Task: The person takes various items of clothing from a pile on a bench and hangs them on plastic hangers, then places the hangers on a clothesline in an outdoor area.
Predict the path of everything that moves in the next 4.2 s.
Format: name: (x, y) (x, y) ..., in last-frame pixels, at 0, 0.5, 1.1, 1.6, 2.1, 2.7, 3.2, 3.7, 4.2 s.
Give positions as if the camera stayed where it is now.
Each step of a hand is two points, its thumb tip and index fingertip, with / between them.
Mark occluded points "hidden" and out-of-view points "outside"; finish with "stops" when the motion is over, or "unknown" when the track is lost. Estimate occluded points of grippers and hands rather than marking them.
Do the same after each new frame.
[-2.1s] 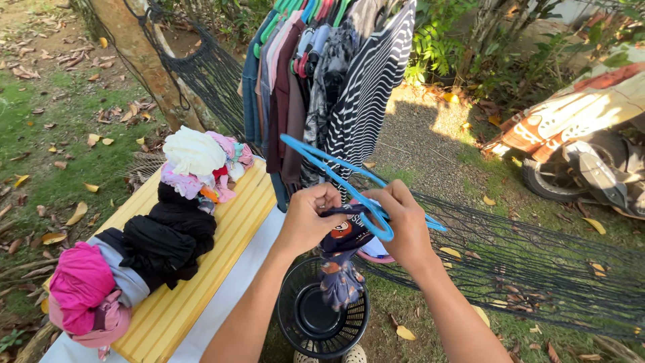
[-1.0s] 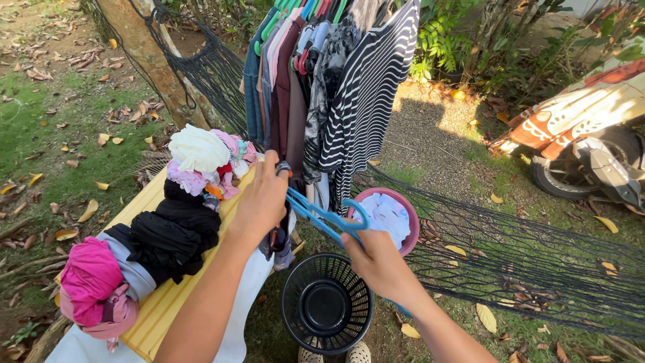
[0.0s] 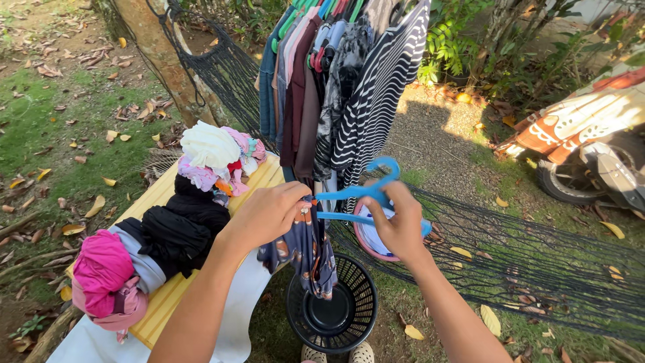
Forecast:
blue plastic hanger: (363, 199) (375, 172) (366, 158) (285, 121) (274, 133) (341, 168) (352, 158) (331, 154) (322, 145)
navy bear-print shirt: (304, 247) (301, 241) (294, 249) (277, 214) (288, 192) (338, 192) (339, 191) (323, 203) (319, 202)
left hand: (307, 206)/(304, 200) (313, 196)/(310, 192) (298, 190)/(297, 188) (239, 174)/(238, 175) (230, 175)/(222, 170) (275, 190)/(275, 184) (304, 184)/(305, 180) (275, 174)/(272, 168) (260, 167)/(258, 159)
right hand: (368, 200)/(375, 188) (317, 231)/(309, 226) (291, 244)/(286, 235) (337, 220)/(335, 211) (396, 184)/(375, 162) (412, 173)/(398, 138) (396, 184)/(383, 148) (411, 162)/(409, 143) (432, 175)/(440, 155)

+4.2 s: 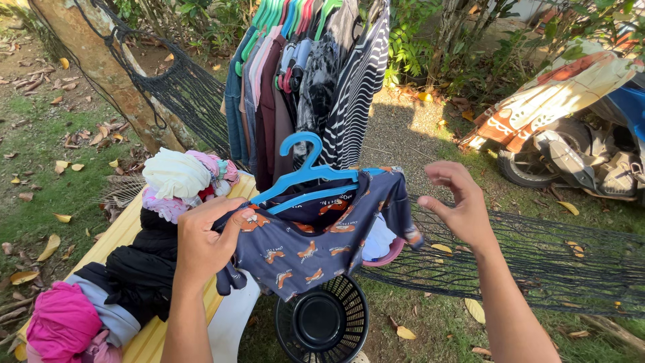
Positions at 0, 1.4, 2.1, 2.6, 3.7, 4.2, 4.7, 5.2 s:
blue plastic hanger: (310, 179) (345, 195) (355, 211) (348, 204) (363, 193) (411, 165) (418, 159) (476, 116)
navy bear-print shirt: (314, 240) (336, 240) (339, 244) (334, 254) (349, 241) (373, 227) (390, 231) (421, 209)
left hand: (248, 211)/(243, 202) (285, 211)/(284, 203) (293, 226)/(293, 218) (283, 219)/(280, 208) (305, 213)/(299, 201) (325, 205)/(306, 174) (336, 184)/(334, 162) (389, 103)/(390, 98)
right hand: (423, 195)/(428, 175) (429, 195)/(427, 193) (409, 215)/(410, 210) (418, 226)/(424, 223) (418, 198)/(416, 190) (469, 178)/(467, 170) (483, 172)/(483, 164) (528, 166)/(524, 153)

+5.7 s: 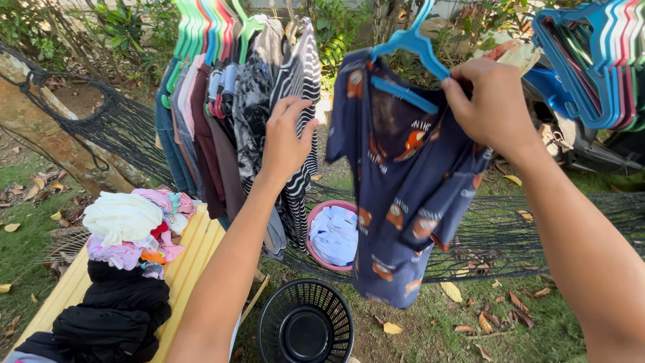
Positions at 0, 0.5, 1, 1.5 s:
blue plastic hanger: (408, 50) (379, 44) (300, 46) (263, 42)
navy bear-print shirt: (403, 176) (365, 133) (316, 163) (275, 168)
left hand: (314, 121)/(308, 103) (274, 144)/(266, 132) (237, 184)/(226, 172) (197, 219)/(187, 210)
right hand: (445, 85)/(449, 82) (384, 74)/(389, 78) (299, 79)/(306, 83) (251, 76)/(262, 82)

